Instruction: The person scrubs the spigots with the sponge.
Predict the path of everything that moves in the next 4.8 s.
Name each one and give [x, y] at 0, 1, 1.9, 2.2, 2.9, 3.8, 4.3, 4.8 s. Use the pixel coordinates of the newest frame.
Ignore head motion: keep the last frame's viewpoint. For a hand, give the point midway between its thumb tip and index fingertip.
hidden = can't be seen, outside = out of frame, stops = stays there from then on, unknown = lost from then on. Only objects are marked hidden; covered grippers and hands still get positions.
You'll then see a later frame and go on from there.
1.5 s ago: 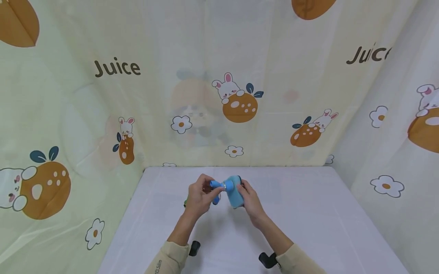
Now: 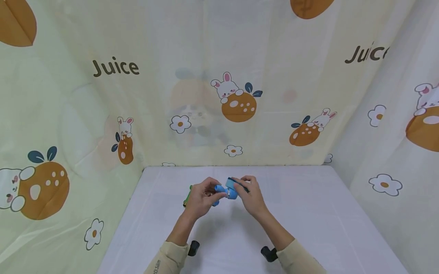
blue spigot: [222, 191] [220, 183] [216, 182] [213, 181] [213, 181] [216, 193] [218, 191] [215, 183]
blue two-layer sponge: [235, 185] [236, 186] [230, 193] [232, 194] [235, 186] [233, 188] [232, 191] [228, 193]
left hand: [231, 189] [222, 180] [218, 179] [215, 177] [214, 170] [226, 179] [226, 179] [223, 177]
right hand: [241, 180] [243, 175] [232, 189] [235, 189] [237, 184] [236, 185] [234, 189] [231, 192]

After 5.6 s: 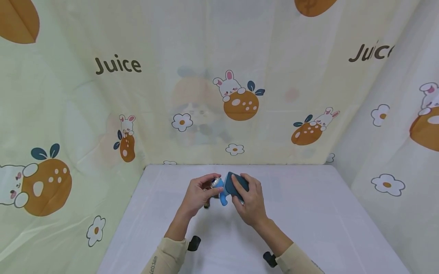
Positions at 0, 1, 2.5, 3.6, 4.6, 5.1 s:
blue spigot: [222, 191] [225, 191] [227, 182] [222, 190] [221, 189] [223, 183]
left hand: [229, 181] [230, 181] [231, 180] [236, 187] [225, 175] [232, 180]
right hand: [240, 184] [244, 179] [248, 177] [238, 179] [240, 180] [245, 182]

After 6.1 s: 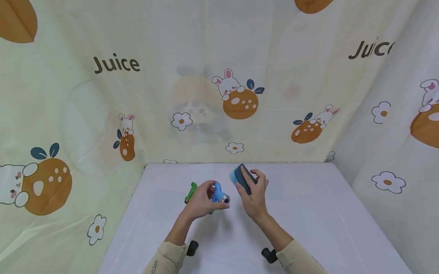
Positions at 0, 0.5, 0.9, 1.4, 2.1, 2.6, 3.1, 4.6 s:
blue spigot: [218, 195] [209, 206] [208, 212] [208, 213] [207, 217] stops
brown spigot: [210, 193] [210, 193] [210, 193] [210, 193] [213, 191] [213, 190] [217, 192] [224, 177]
blue two-layer sponge: [242, 178] [242, 181] [241, 182] [243, 183] [243, 184] [242, 184] [241, 185] [234, 184]
left hand: [230, 190] [220, 202] [217, 205] [216, 208] [224, 190] [225, 189] [228, 191] [236, 179]
right hand: [246, 174] [245, 176] [245, 177] [247, 179] [247, 180] [245, 180] [244, 180] [240, 182]

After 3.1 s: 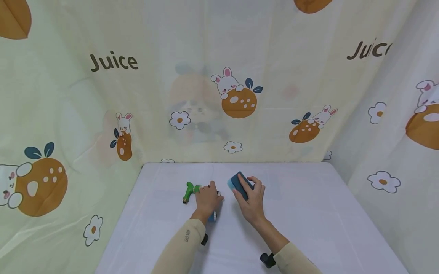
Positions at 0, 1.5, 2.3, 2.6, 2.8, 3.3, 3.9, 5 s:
brown spigot: [215, 192] [223, 176] [225, 184] [229, 186] [230, 187] [231, 185] stops
left hand: [226, 190] [235, 179] [239, 181] [242, 182] [242, 182] [242, 184] [242, 185] [239, 182]
right hand: [243, 180] [239, 182] [241, 174] [243, 171] [244, 171] [244, 173] [245, 174] [254, 175]

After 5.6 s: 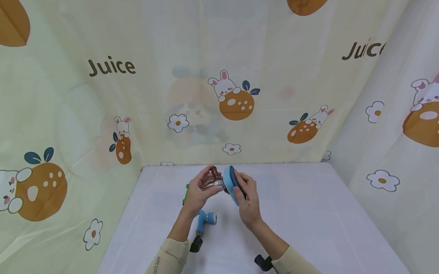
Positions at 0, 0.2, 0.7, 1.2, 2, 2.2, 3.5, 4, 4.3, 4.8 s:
blue two-layer sponge: [233, 184] [228, 184] [228, 183] [232, 182] [233, 189] [234, 189] [228, 190] [228, 194] stops
right hand: [241, 178] [236, 179] [236, 177] [235, 178] [234, 186] [234, 187] [228, 190] [230, 190] stops

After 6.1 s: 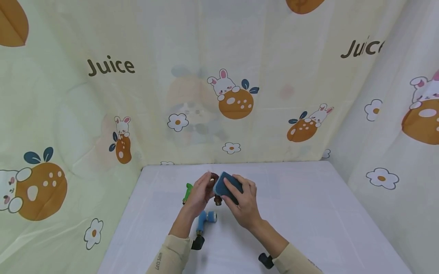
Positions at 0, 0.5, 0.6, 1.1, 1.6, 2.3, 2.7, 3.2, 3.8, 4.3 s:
brown spigot: [215, 183] [214, 178] [215, 178] [213, 182] [216, 198] [218, 196] [219, 194] [220, 187] [220, 186] [217, 183]
blue two-layer sponge: [227, 187] [222, 193] [221, 194] [223, 189] [225, 186] [228, 184] [230, 183] [234, 179] [237, 182] [234, 185]
right hand: [230, 187] [227, 195] [226, 197] [227, 191] [228, 186] [231, 184] [232, 183] [238, 177] [241, 174] [241, 176]

